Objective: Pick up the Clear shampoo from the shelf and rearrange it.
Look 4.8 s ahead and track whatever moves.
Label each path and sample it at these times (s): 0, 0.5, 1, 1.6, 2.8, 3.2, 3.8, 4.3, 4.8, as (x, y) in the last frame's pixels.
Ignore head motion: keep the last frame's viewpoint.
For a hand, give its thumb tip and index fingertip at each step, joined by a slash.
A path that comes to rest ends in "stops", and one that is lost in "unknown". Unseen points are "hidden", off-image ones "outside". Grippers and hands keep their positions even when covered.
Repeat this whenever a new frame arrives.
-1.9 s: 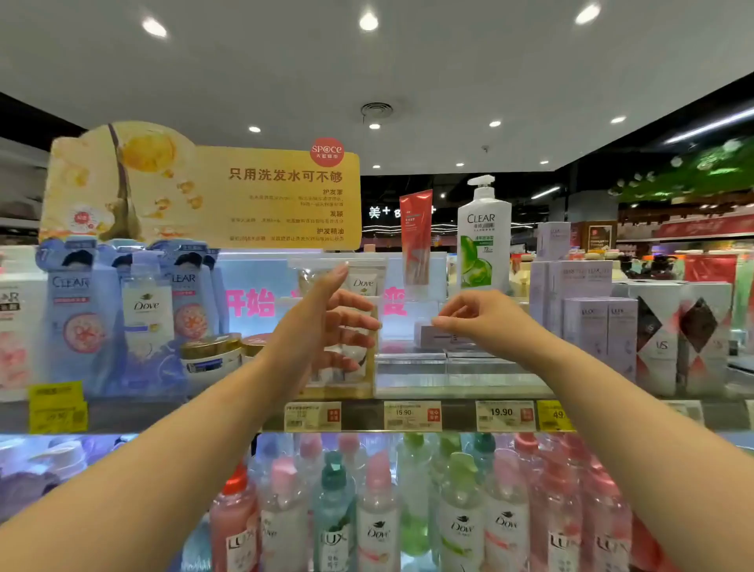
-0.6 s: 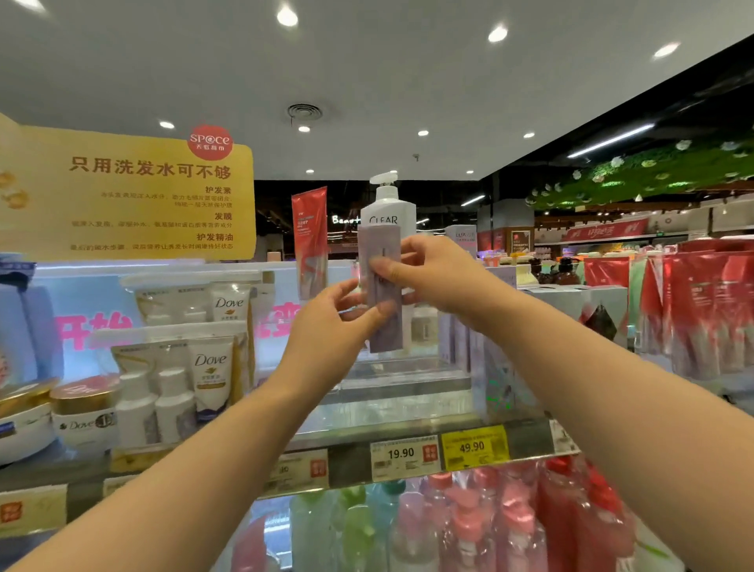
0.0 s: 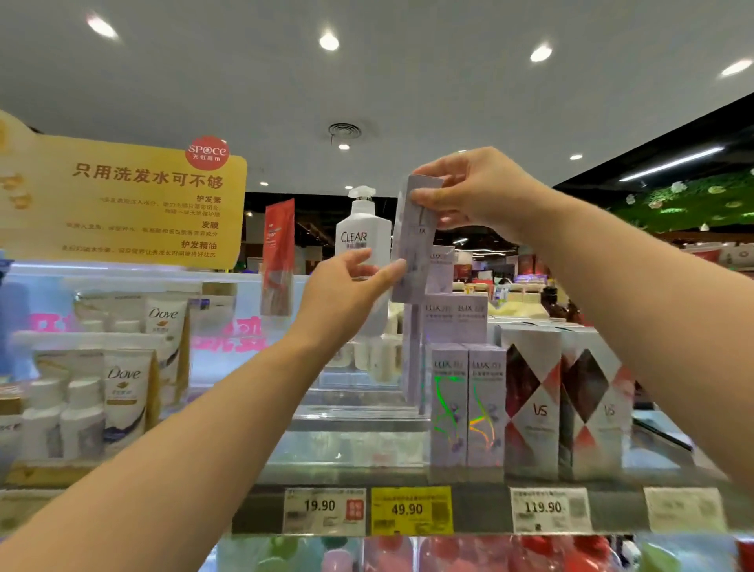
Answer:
lavender Lux box: (415, 238) (409, 230) (408, 264) (414, 283) (402, 289) hidden hidden hidden hidden
white and green Clear pump bottle: (362, 250) (362, 250) (362, 250) (361, 266) (246, 311) hidden hidden outside outside
left hand: (403, 260)/(369, 246) (371, 265)/(353, 254) (378, 280)/(340, 258) (383, 291)/(338, 272) (291, 353)/(230, 314) outside unknown
right hand: (414, 198)/(412, 181) (413, 194)/(411, 176) (400, 231)/(401, 211) (407, 254)/(409, 247) (253, 296)/(263, 283) outside unknown

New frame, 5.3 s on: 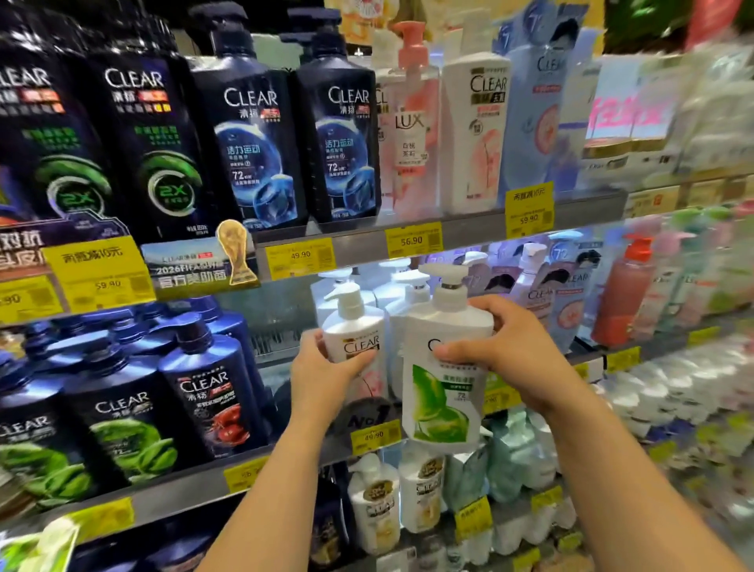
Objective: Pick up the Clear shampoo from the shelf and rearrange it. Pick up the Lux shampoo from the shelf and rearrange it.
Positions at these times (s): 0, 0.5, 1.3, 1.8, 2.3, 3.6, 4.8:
white and green Clear pump bottle: (445, 366) (365, 350) (330, 364) (351, 355) (433, 329) stops
white and pink Clear pump bottle: (357, 360) (296, 368) (262, 417) (289, 411) (384, 369) (399, 126) (434, 128)
pale pink Lux pump bottle: (412, 124) (412, 124) (412, 124) (412, 124) (412, 124) (447, 103) (571, 174)
left hand: (372, 356)/(335, 336) (321, 359)/(268, 345) (280, 400)/(221, 365) (308, 399)/(253, 351) (402, 353)/(371, 300) (429, 81)/(381, 49) (452, 108)/(413, 39)
right hand: (439, 357)/(454, 314) (370, 353)/(374, 301) (336, 366)/(332, 319) (361, 340)/(365, 303) (434, 245)/(436, 228) (455, 64)/outside (624, 104)/(592, 61)

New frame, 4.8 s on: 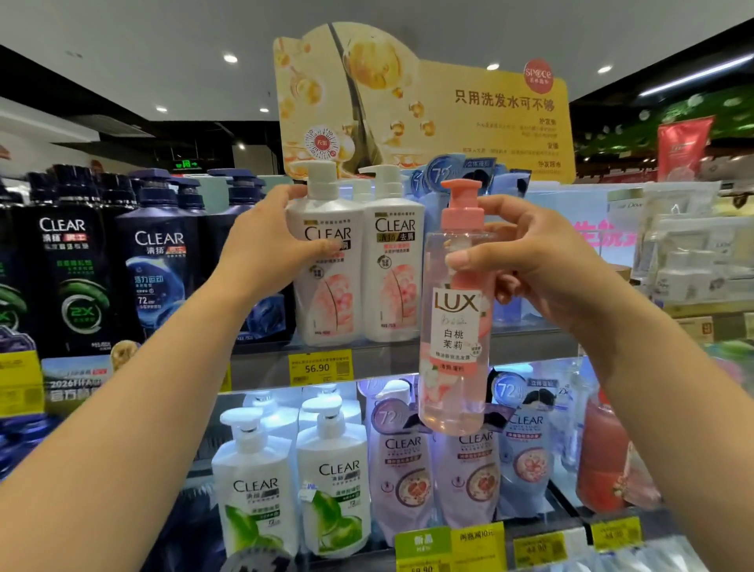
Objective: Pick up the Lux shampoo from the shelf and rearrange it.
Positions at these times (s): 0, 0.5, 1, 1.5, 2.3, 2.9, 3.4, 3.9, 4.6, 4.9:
pale pink Lux pump bottle: (456, 316) (477, 342) (554, 401) (745, 478) outside outside outside outside outside outside
coral Lux bottle with red pump: (604, 451) (604, 451) (604, 451) (604, 451) (611, 444) (673, 432) outside outside outside outside
left hand: (340, 245)/(309, 187) (338, 241)/(315, 211) (474, 369)/(464, 345) (632, 469)/(610, 438) (644, 442)/(588, 416) (716, 447)/(654, 402) outside outside outside outside
right hand: (453, 265)/(449, 215) (477, 296)/(467, 241) (547, 359)/(554, 310) (746, 442)/(743, 391) outside outside outside outside outside outside

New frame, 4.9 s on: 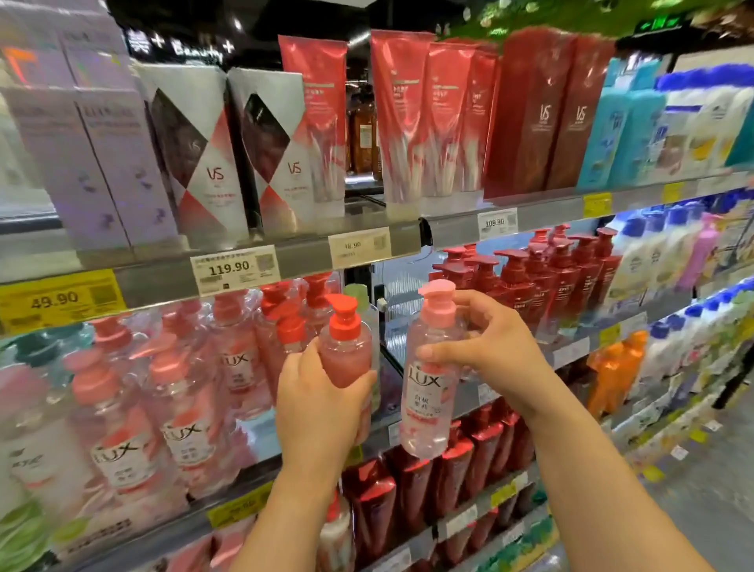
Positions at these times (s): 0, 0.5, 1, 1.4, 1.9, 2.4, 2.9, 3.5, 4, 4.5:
pale pink Lux pump bottle: (430, 375) (418, 340) (412, 344) (413, 344) (420, 336) (441, 346) (270, 404) (244, 404) (246, 393) (246, 393)
green Dove pump bottle: (368, 324) (368, 324) (368, 324) (368, 324) (368, 324) (368, 324) (368, 324) (368, 324) (368, 324) (369, 340)
left hand: (375, 369)/(326, 334) (371, 353)/(311, 319) (367, 343)/(318, 310) (367, 362)/(316, 339) (373, 352)/(315, 333) (409, 352)/(394, 343) (282, 449)/(238, 430) (225, 445)/(205, 431) (259, 435)/(251, 429) (335, 407)/(330, 402)
right hand: (419, 358)/(429, 305) (410, 340)/(412, 294) (404, 332)/(409, 305) (403, 331)/(410, 307) (415, 329)/(417, 296) (450, 312)/(418, 287) (257, 409)/(245, 352) (217, 399)/(226, 354) (240, 355)/(255, 316) (365, 341)/(360, 285)

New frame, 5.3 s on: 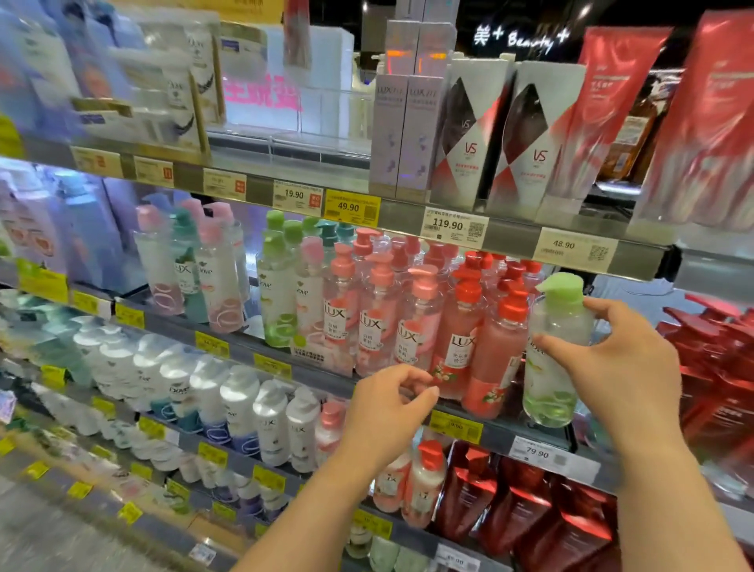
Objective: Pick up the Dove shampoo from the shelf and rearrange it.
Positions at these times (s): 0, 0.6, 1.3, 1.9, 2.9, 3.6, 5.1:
green Dove pump bottle: (555, 351) (165, 355) (173, 297) (186, 274) (206, 258) (207, 257) (148, 218)
pink Dove pump bottle: (311, 292) (311, 292) (311, 292) (291, 295) (232, 276) (234, 280) (171, 272)
left hand: (435, 388)/(435, 384) (188, 387)/(188, 329) (209, 303)/(197, 269) (220, 282)/(213, 254) (242, 276)/(227, 237) (246, 267)/(228, 231) (187, 253)/(163, 203)
right hand: (534, 335)/(574, 302) (160, 342)/(225, 303) (270, 263)/(311, 234) (266, 277)/(302, 242) (203, 258)/(231, 215) (208, 261)/(237, 220) (143, 253)/(174, 212)

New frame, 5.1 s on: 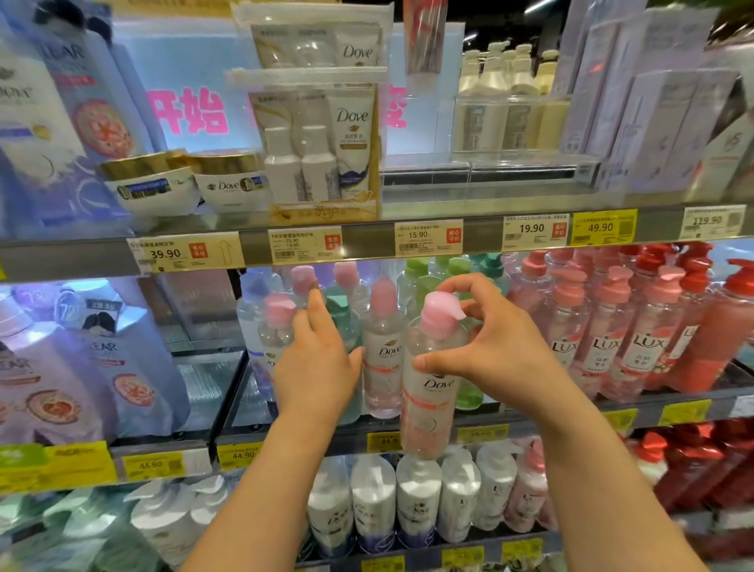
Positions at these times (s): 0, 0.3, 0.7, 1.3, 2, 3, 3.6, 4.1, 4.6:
pink Dove pump bottle: (431, 377) (409, 384) (355, 368) (332, 358) (340, 350) stops
teal Lux pump bottle: (342, 354) (345, 367) (265, 389) (238, 408) (356, 442) (578, 340) (536, 334) (532, 339) (529, 322)
left hand: (363, 342)/(304, 286) (370, 377)/(333, 332) (291, 366)/(251, 309) (258, 382)/(221, 325) (385, 428)/(364, 348) (571, 317)/(518, 274) (495, 322)/(467, 307) (493, 320)/(472, 307) (303, 331)/(301, 342)
right hand: (413, 366)/(435, 296) (385, 372)/(411, 297) (331, 356)/(354, 290) (305, 342)/(340, 295) (393, 367)/(385, 363) (557, 344)/(564, 274) (520, 344)/(528, 281) (516, 344)/(533, 297) (393, 343)/(394, 327)

